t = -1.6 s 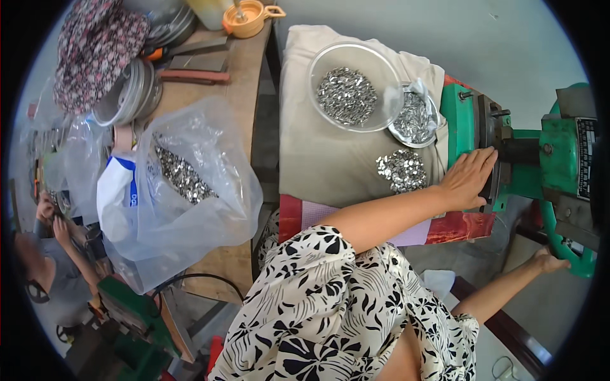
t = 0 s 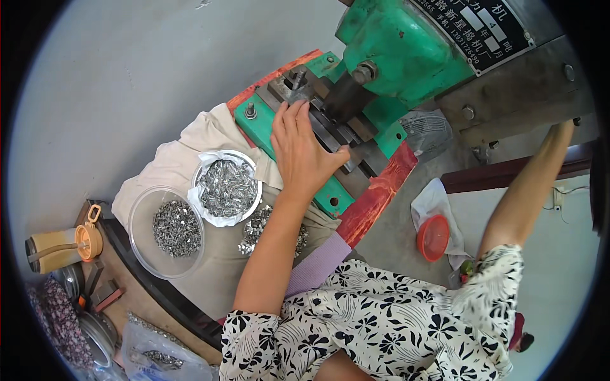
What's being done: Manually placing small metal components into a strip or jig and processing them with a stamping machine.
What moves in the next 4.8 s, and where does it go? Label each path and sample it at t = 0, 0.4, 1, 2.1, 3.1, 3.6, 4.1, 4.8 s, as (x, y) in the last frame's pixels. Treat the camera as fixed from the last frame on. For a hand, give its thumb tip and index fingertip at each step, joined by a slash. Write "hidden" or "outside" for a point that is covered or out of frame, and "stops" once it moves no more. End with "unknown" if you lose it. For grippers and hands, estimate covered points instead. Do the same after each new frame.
dark slotted jig bar: (324, 131) (333, 128) (338, 130) (356, 148) (371, 222) (131, 240) (307, 282) (286, 302)
flat gray metal strip: hidden hidden hidden hidden hidden (195, 218) (353, 223) (339, 231)
left hand: (336, 148)/(305, 105) (339, 150)/(310, 105) (339, 146)/(310, 101) (362, 176)/(331, 126) (359, 216)/(354, 209) (139, 238)/(130, 217) (297, 273)/(298, 272) (281, 281)/(274, 262)
right hand: (564, 91)/(564, 86) (511, 109)/(512, 102) (501, 103)/(502, 98) (378, 126)/(373, 128) (392, 208)/(388, 193) (215, 202)/(213, 181) (367, 210)/(366, 209) (291, 252)/(277, 247)

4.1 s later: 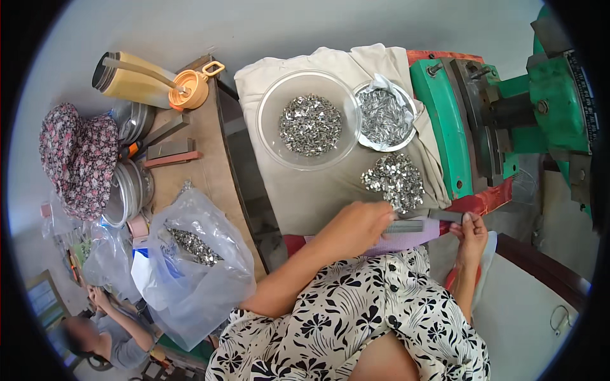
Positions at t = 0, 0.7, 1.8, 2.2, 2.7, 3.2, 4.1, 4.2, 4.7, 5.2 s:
dark slotted jig bar: (398, 227) (368, 233) stops
left hand: (389, 219)/(387, 221) (369, 219)/(376, 198) (366, 203)/(367, 199) (366, 208)/(372, 200) (335, 215)/(337, 204) unknown
right hand: (462, 215)/(461, 214) (392, 201)/(388, 187) (352, 129)/(334, 123) (391, 208)/(387, 195) (396, 204)/(393, 197) (363, 206)/(364, 199) (360, 246)/(360, 241) (359, 248)/(359, 241) (365, 210)/(361, 203) (368, 208)/(364, 201)

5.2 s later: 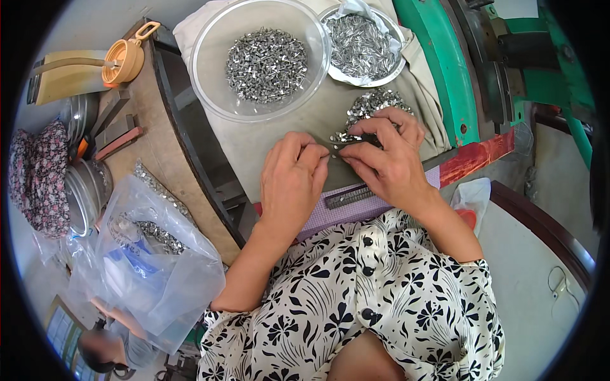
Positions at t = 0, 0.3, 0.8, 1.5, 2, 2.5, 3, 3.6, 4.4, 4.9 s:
left hand: (320, 162)/(320, 153) (317, 163)/(316, 157) (319, 169)/(320, 161) (324, 209)/(325, 203) (328, 209)/(327, 203) (340, 204)/(338, 196) (336, 213)/(331, 197) (332, 194)/(327, 182) (302, 164)/(301, 155) (316, 155)/(314, 148)
right hand: (353, 161)/(347, 153) (350, 163)/(345, 158) (360, 207)/(357, 202) (357, 160)/(359, 152) (364, 199)/(366, 193) (350, 156)/(344, 149) (359, 185)/(367, 180) (350, 147)/(346, 139) (350, 146)/(348, 138) (365, 171)/(364, 166)

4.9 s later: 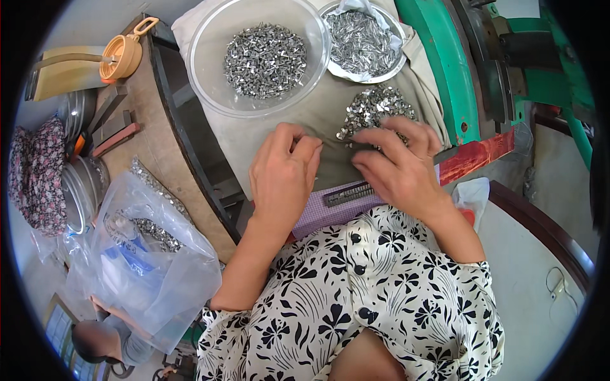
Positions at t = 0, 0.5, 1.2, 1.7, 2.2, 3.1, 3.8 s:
left hand: (314, 152)/(313, 145) (297, 179)/(294, 172) (298, 192)/(296, 184) (346, 204)/(348, 198) (334, 206)/(333, 195) (335, 206)/(333, 191) (345, 203)/(344, 191)
right hand: (364, 168)/(363, 164) (365, 202)/(361, 194) (329, 182)/(326, 178) (355, 167)/(361, 161) (373, 193)/(375, 186) (363, 147)/(365, 142) (357, 156)/(360, 147)

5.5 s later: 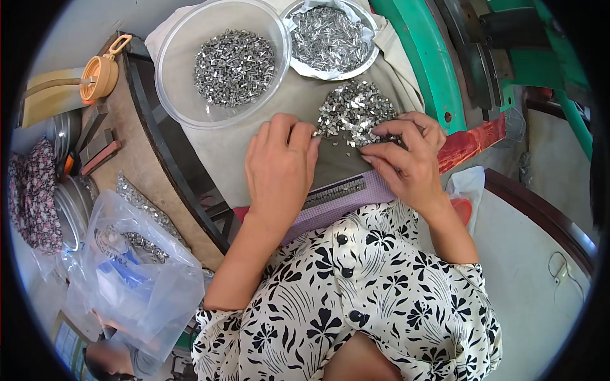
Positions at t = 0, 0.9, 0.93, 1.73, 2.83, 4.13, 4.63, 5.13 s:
dark slotted jig bar: (334, 192) (334, 192) (334, 192) (334, 192) (356, 183) (353, 185) (352, 185) (347, 189)
left hand: (311, 143)/(308, 132) (301, 153)/(303, 143) (303, 151)/(305, 141) (302, 164)/(297, 158) (346, 193)/(347, 187) (340, 202)/(339, 190) (333, 202)/(336, 194) (335, 205)/(333, 191)
right hand: (372, 160)/(368, 151) (350, 161)/(355, 153) (350, 162)/(355, 154) (371, 196)/(367, 189) (375, 175)/(376, 169) (372, 196)/(371, 189) (376, 192)/(370, 183) (367, 187)/(368, 181)

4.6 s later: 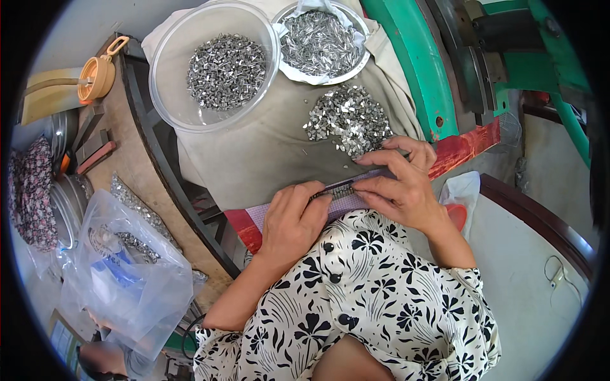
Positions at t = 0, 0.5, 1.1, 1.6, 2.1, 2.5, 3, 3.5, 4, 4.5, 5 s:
dark slotted jig bar: (341, 190) (336, 194) (338, 191) (336, 193) (336, 193) (324, 196) (326, 197) (320, 196) (319, 198) (321, 197) (324, 181)
left hand: (322, 207)/(325, 198) (325, 209)/(322, 196) (328, 207)/(329, 195) (323, 210)/(317, 195) (321, 215)/(317, 199) (303, 214)/(300, 201) (306, 214)/(306, 204) (295, 217)/(289, 207) (291, 224)/(299, 209) (292, 220)/(294, 202) (295, 202)/(295, 182)
right hand: (365, 197)/(360, 188) (356, 192)/(357, 186) (356, 184)/(357, 177) (360, 200)/(357, 192) (359, 200)/(360, 192) (360, 198)/(356, 192) (318, 162)/(314, 156) (329, 101)/(334, 97) (360, 143)/(354, 133) (355, 201)/(353, 181) (361, 192)/(359, 174)

